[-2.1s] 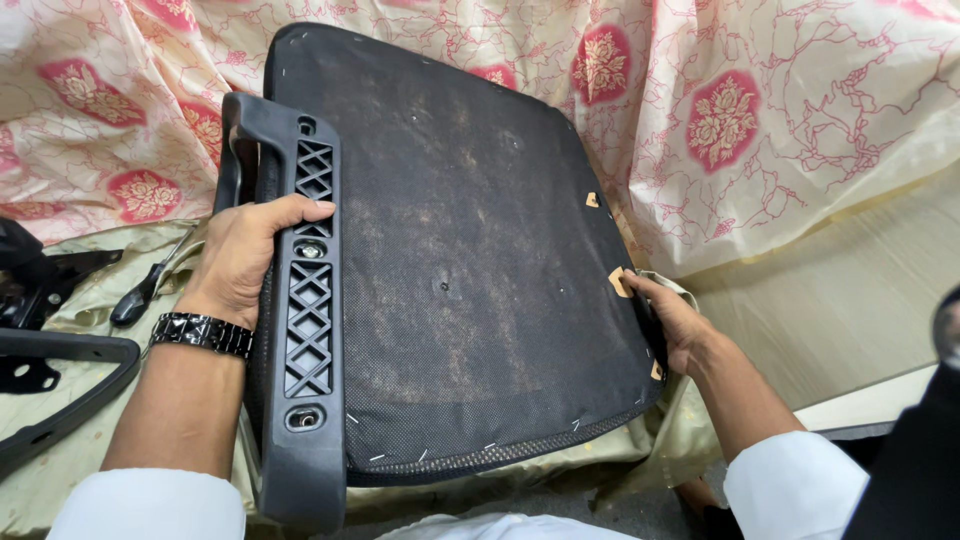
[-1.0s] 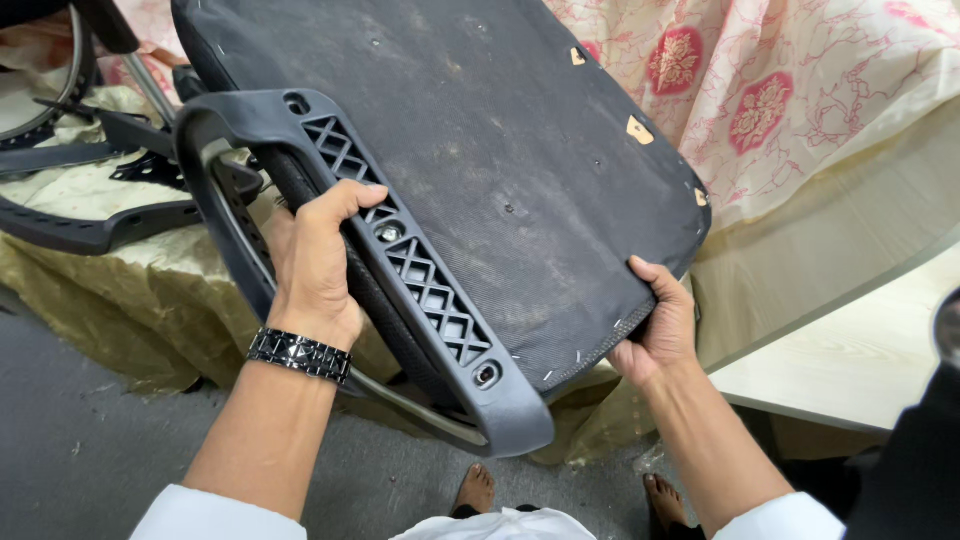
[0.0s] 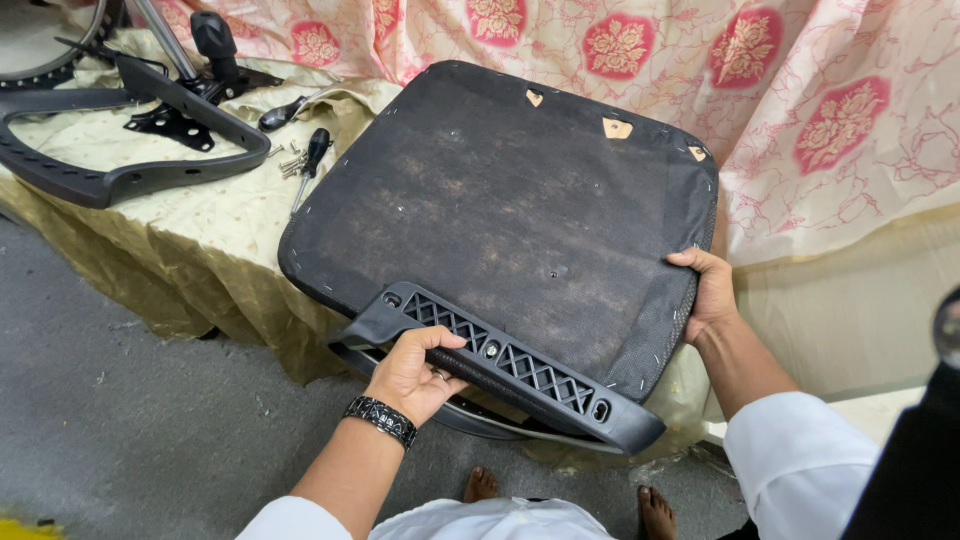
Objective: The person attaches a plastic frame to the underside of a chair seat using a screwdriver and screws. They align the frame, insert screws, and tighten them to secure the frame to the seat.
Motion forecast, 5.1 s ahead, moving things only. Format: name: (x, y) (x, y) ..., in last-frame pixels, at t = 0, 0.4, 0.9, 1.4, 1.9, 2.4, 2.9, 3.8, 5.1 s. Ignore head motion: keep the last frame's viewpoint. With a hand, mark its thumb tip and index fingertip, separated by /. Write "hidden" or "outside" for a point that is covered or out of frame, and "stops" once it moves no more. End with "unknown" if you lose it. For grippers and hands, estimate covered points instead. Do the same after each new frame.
black chair seat: (510, 233) (493, 238) (475, 241) (486, 236) (474, 225) stops
gray plastic armrest frame: (490, 363) (488, 357) (485, 365) (501, 358) (485, 341) (485, 341) (485, 341) (486, 352) (493, 358)
black-handled screwdriver: (310, 165) (310, 165) (310, 165) (310, 165) (310, 165) (310, 165) (300, 119) (531, 200) (518, 235)
silver screw: (492, 349) (490, 341) (490, 351) (504, 344) (491, 323) (491, 323) (491, 323) hidden (504, 335)
left hand: (455, 336)/(452, 334) (454, 329)/(450, 327) (454, 344)/(449, 341) (498, 304)/(465, 326) (368, 204)/(373, 200) (299, 207)/(280, 205) (303, 174)/(304, 182) (500, 310)/(497, 305) (506, 338)/(505, 326)
right hand: (676, 256)/(649, 251) (651, 255)/(626, 253) (626, 242)/(640, 260) (560, 263)/(582, 233) (547, 314)/(556, 277) (555, 299)/(565, 277) (548, 288)/(564, 278) (530, 221)/(583, 152) (512, 243)/(531, 202)

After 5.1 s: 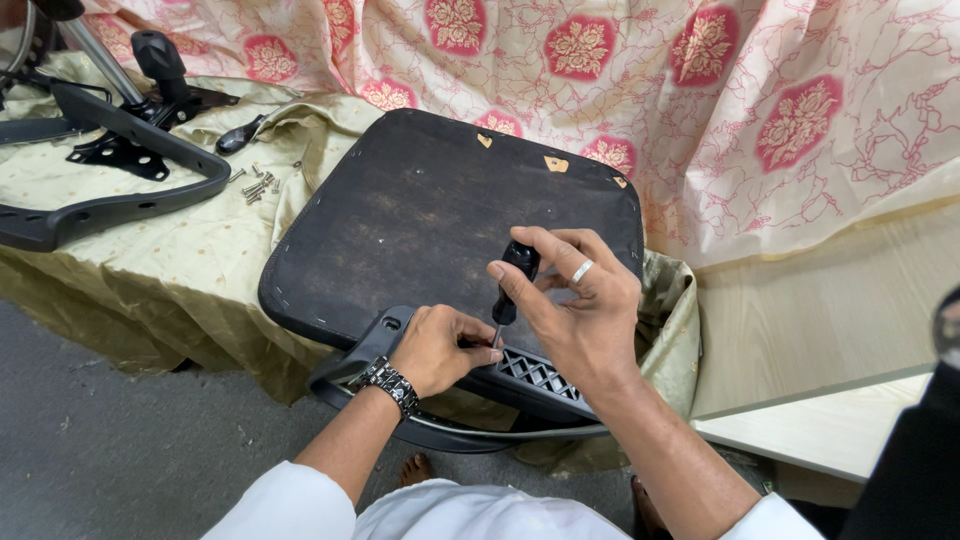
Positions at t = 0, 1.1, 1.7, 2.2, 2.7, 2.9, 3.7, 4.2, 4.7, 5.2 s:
left hand: (495, 356)/(493, 343) (481, 389)/(485, 334) (484, 390)/(486, 335) (486, 391)/(488, 335) (487, 387)/(488, 334) (494, 369)/(487, 341) (489, 362)/(485, 348) (493, 355)/(486, 346) (482, 357)/(486, 347) (466, 359)/(488, 343)
right hand: (499, 271)/(516, 230) (522, 274)/(521, 230) (520, 270)/(529, 230) (524, 259)/(535, 229) (524, 261)/(535, 224) (530, 258)/(534, 221) (525, 254)/(527, 222) (532, 250)/(532, 218) (528, 250)/(528, 221) (513, 258)/(521, 223)

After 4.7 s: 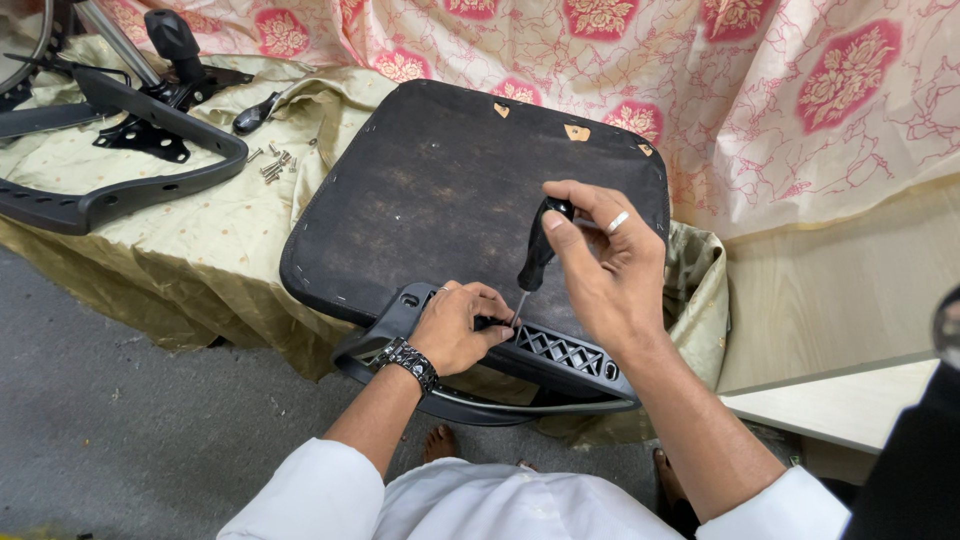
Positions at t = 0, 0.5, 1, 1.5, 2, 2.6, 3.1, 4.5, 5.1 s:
black-handled screwdriver: (537, 258) (537, 265) (536, 269) (535, 275) (535, 279) (537, 273) (536, 272) (537, 262) (526, 259)
right hand: (551, 224)/(551, 194) (536, 232)/(543, 196) (544, 239)/(548, 202) (557, 251)/(552, 221) (532, 253)/(544, 215) (547, 246)/(550, 208) (535, 245)/(549, 212) (545, 224)/(549, 190) (539, 228)/(529, 196)

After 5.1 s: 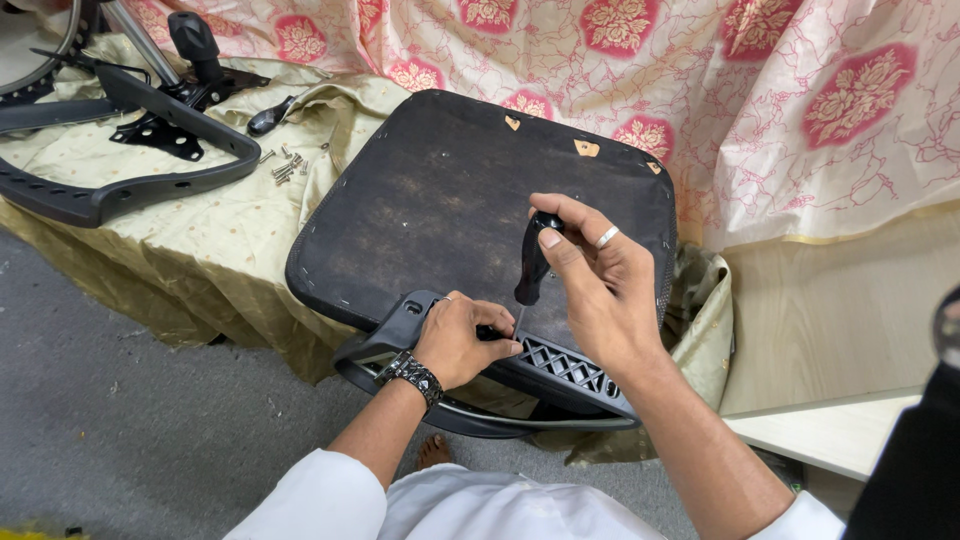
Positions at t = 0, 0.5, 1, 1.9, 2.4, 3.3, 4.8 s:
right hand: (546, 240)/(537, 207) (559, 235)/(551, 202) (554, 239)/(553, 207) (552, 239)/(559, 205) (554, 236)/(556, 202) (567, 230)/(565, 199) (548, 236)/(559, 205)

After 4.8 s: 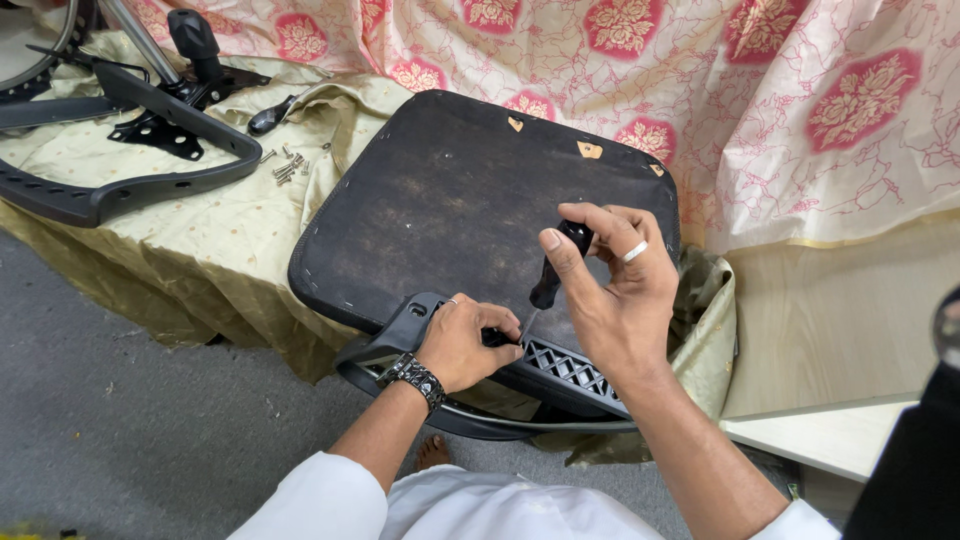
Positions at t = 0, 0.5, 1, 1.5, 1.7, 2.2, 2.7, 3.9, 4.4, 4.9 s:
black-handled screwdriver: (552, 276) (552, 270) (552, 273) (552, 267) (550, 273) (556, 274) (561, 274) (574, 293) (570, 281) (556, 283)
right hand: (552, 239)/(564, 208) (576, 237)/(573, 201) (553, 240)/(568, 201) (566, 234)/(573, 194) (553, 238)/(566, 203) (565, 240)/(575, 206) (584, 249)/(581, 206) (582, 261)/(592, 221) (594, 254)/(592, 206) (572, 253)/(579, 212)

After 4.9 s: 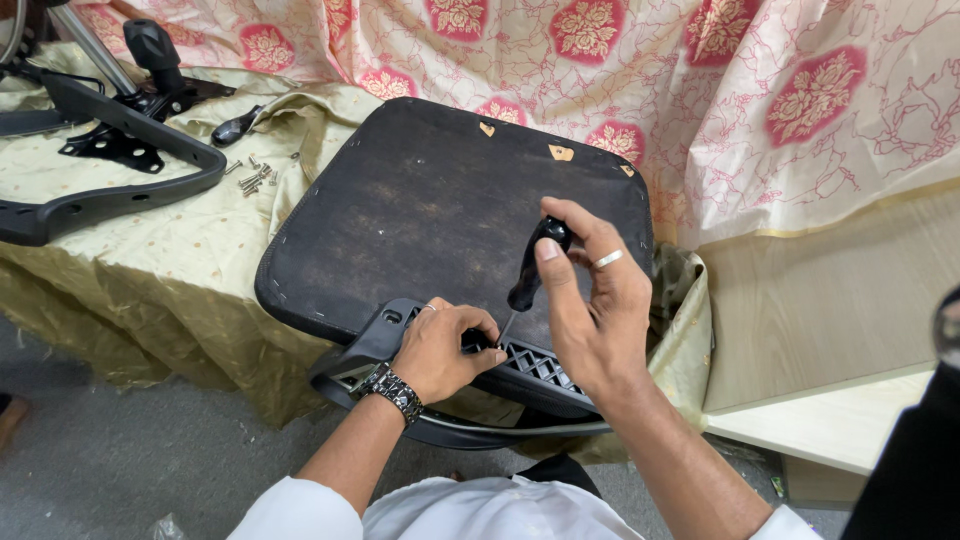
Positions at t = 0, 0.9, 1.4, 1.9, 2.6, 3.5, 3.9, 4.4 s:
right hand: (544, 246)/(549, 206) (512, 253)/(521, 207) (539, 242)/(544, 194) (524, 245)/(539, 200) (542, 243)/(551, 192) (518, 246)/(539, 199) (534, 240)/(551, 190) (539, 238)/(560, 186)

